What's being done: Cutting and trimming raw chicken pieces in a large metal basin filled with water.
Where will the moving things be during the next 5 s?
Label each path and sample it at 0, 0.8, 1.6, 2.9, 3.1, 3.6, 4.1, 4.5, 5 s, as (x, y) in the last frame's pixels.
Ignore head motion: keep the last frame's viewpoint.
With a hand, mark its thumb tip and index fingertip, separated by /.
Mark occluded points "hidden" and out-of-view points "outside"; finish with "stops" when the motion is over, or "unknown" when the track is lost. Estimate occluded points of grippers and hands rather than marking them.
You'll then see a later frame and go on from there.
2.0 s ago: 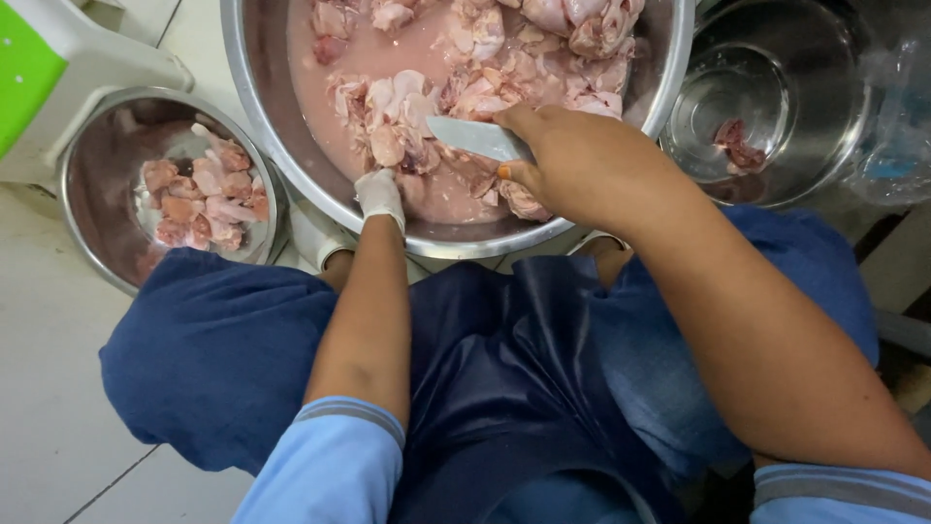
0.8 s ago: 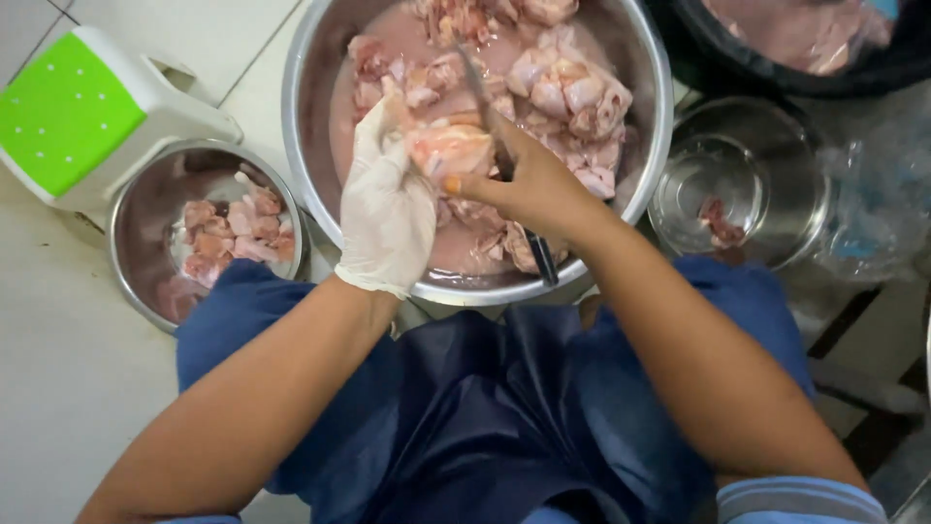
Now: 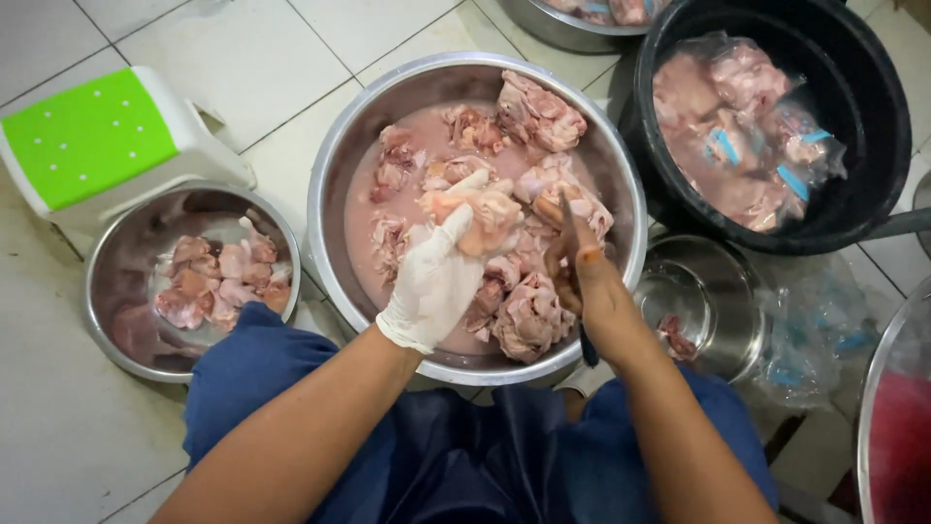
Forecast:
black-handled kitchen knife: (573, 259) (551, 268) (550, 304) (543, 291) (541, 278) (552, 291) (625, 268) (729, 277) (652, 273)
small skin-on chicken piece: (480, 215) (492, 238) (513, 250) (480, 237) (486, 236) (491, 245) (580, 252) (700, 296) (668, 320)
left hand: (474, 199)/(480, 184) (469, 193)/(486, 200) (516, 258)/(531, 244) (505, 256)/(500, 228) (496, 267)/(489, 223) (500, 264)/(493, 212) (486, 259)/(488, 236) (481, 278)/(496, 265) (412, 280)/(409, 275)
right hand: (591, 245)/(540, 206) (549, 243)/(519, 221) (533, 270)/(520, 232) (534, 265)/(511, 242) (539, 258)/(515, 237) (540, 259)/(519, 236) (615, 262)/(605, 237) (725, 288)/(730, 275) (662, 289)/(657, 263)

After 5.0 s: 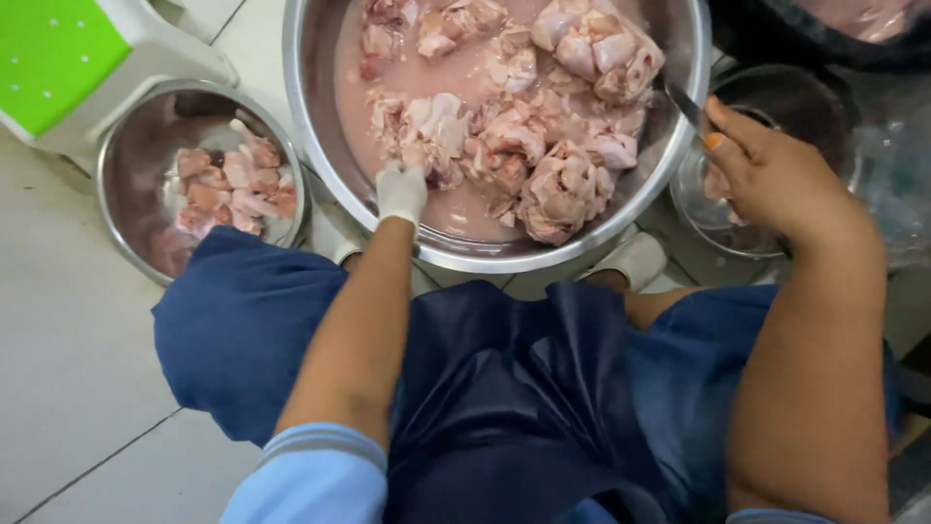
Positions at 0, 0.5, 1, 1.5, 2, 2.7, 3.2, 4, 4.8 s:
black-handled kitchen knife: (698, 119) (633, 121) (610, 120) (619, 127) (625, 129) (625, 130) (625, 124) (617, 125) (608, 123)
clump of raw chicken pieces: (435, 131) (433, 135) (435, 139) (437, 136) (436, 137) (435, 138) (440, 149) (434, 181) (452, 187)
left hand: (415, 170)/(413, 165) (432, 178)/(416, 177) (442, 181)/(418, 173) (429, 160)/(410, 169) (419, 168)/(405, 143) (414, 140)/(411, 149) (427, 154)/(425, 179) (410, 161)/(386, 156) (453, 174)/(426, 173)
right hand: (710, 140)/(707, 105) (640, 139)/(641, 102) (618, 137)/(618, 94) (627, 146)/(624, 101) (631, 146)/(628, 104) (627, 146)/(626, 108) (630, 144)/(630, 98) (618, 148)/(616, 107) (616, 144)/(613, 97)

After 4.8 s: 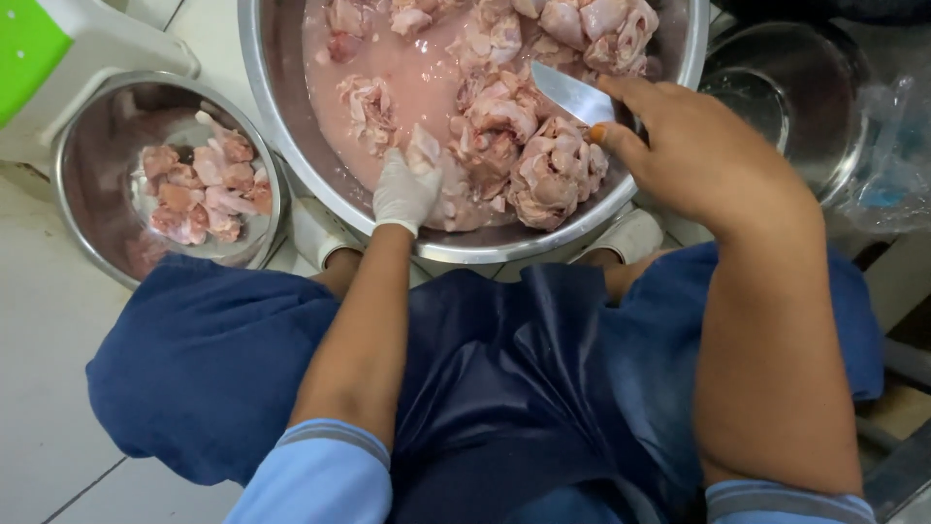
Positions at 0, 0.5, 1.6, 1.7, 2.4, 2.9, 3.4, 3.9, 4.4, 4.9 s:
black-handled kitchen knife: (598, 106) (598, 115) (610, 122) (611, 124) (608, 129) (616, 136) (606, 138) (573, 131) (578, 138) (588, 150)
clump of raw chicken pieces: (436, 175) (458, 196) (476, 197) (474, 198) (498, 214) (498, 219) (449, 210) (435, 197) stops
left hand: (436, 162)/(408, 162) (438, 174)/(430, 167) (457, 209)/(445, 165) (453, 207)/(438, 169) (475, 199)/(462, 185) (478, 197)/(460, 193) (439, 204)/(420, 187) (455, 216)/(446, 170) stops
right hand: (607, 131)/(602, 76) (602, 138)/(595, 88) (614, 145)/(612, 90) (611, 147)/(613, 93) (604, 145)/(604, 108) (616, 153)/(617, 119) (602, 154)/(605, 121) (576, 153)/(573, 109) (580, 154)/(582, 123) (588, 164)/(590, 133)

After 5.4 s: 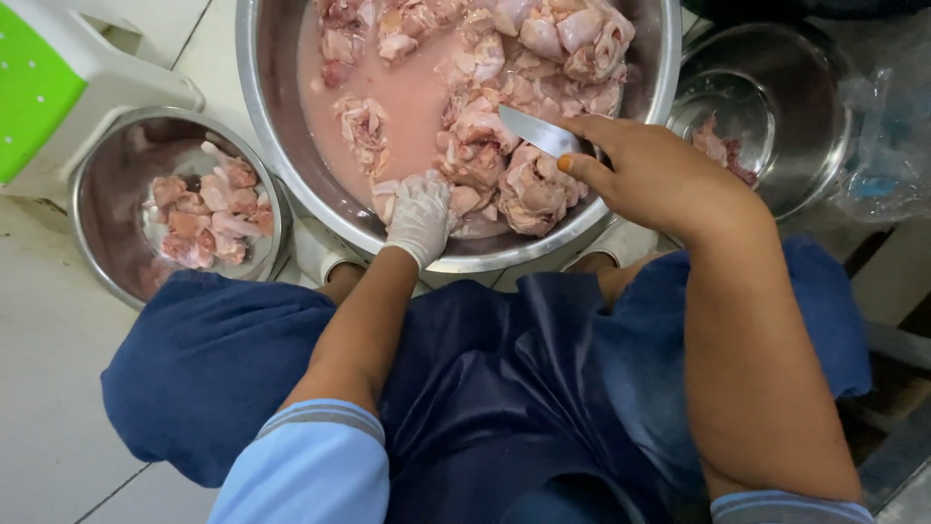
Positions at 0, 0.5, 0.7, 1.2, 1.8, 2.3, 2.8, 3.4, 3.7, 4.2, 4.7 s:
black-handled kitchen knife: (566, 144) (569, 143) (573, 143) (554, 125) (503, 118) (483, 151) (461, 160) (528, 162) (537, 111) (539, 134) (546, 143)
clump of raw chicken pieces: (428, 201) (425, 203) (431, 203) (442, 194) (443, 201) (362, 223) (359, 214) (339, 250) stops
raw chicken drumstick: hidden hidden hidden hidden (416, 144) (438, 153) (434, 165) (415, 167) (425, 162) (458, 85) (432, 117)
left hand: (452, 214)/(442, 191) (448, 207)/(438, 190) (439, 210)/(433, 192) (362, 174)/(357, 167) (413, 138)/(411, 130) (453, 142)/(444, 140) (441, 150)/(431, 146) (376, 140)/(395, 140) (390, 137)/(404, 137) (475, 139)/(415, 51) (401, 105)/(451, 133)
right hand: (562, 153)/(564, 124) (565, 156)/(567, 128) (574, 155)/(572, 127) (561, 144)/(549, 93) (486, 154)/(498, 131) (469, 178)/(477, 159) (458, 180)/(459, 157) (482, 123)/(497, 120) (509, 111)/(520, 104) (459, 116)/(466, 66) (502, 47)/(469, 21)

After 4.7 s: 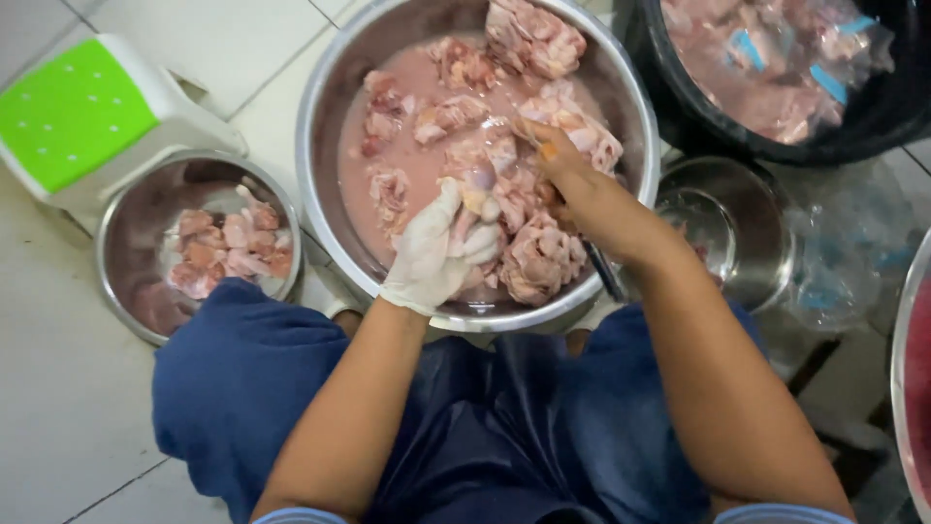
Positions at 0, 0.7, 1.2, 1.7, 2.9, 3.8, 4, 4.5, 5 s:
black-handled kitchen knife: (567, 218) (529, 160) (574, 208) (594, 179) (513, 179) (578, 183) (600, 153) (567, 192) (548, 169)
raw chicken drumstick: (477, 189) (477, 166) (469, 152) (471, 161) (462, 156) (478, 150) (470, 150) (470, 152) (442, 136)
left hand: (454, 177)/(491, 203) (469, 218)/(476, 171) (462, 203)/(469, 167) (464, 207)/(475, 171) (458, 206)/(458, 178) (465, 210)/(460, 196) (462, 205)/(454, 183) (458, 208)/(462, 169) (436, 159)/(429, 181)
right hand: (546, 147)/(518, 127) (531, 172)/(504, 121) (533, 153)/(520, 74) (574, 114)/(564, 52) (502, 174)/(493, 108) (552, 111)/(549, 62) (585, 101)/(578, 48) (550, 137)/(541, 86) (550, 142)/(510, 110)

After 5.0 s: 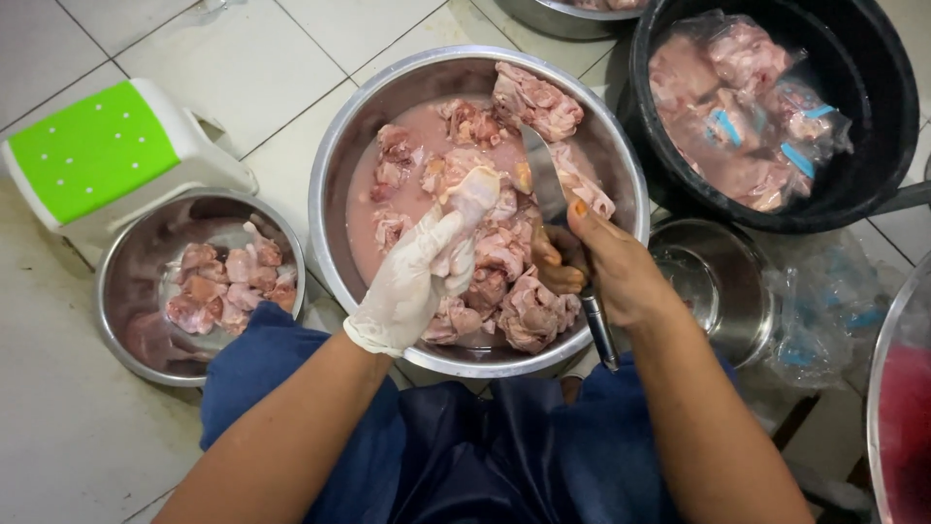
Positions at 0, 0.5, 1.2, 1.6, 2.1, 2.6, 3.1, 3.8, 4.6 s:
black-handled kitchen knife: (563, 233) (552, 259) (565, 271) (561, 252) (545, 232) (579, 270) (580, 228) (541, 266) (513, 229)
raw chicken drumstick: (470, 201) (481, 216) (485, 218) (485, 220) (481, 224) (493, 217) (491, 195) (485, 187) (482, 178)
left hand: (463, 220)/(455, 239) (462, 216)/(455, 251) (462, 214)/(440, 275) (465, 215)/(439, 275) (461, 221)/(447, 265) (469, 231)/(478, 232) (471, 226)/(477, 176) (467, 228)/(461, 164) (477, 231)/(472, 179)
right hand: (566, 211)/(529, 179) (542, 219)/(522, 179) (546, 240)/(530, 182) (548, 220)/(534, 178) (535, 231)/(522, 186) (563, 222)/(556, 168) (570, 190)/(567, 147) (523, 226)/(513, 184) (500, 240)/(514, 184)

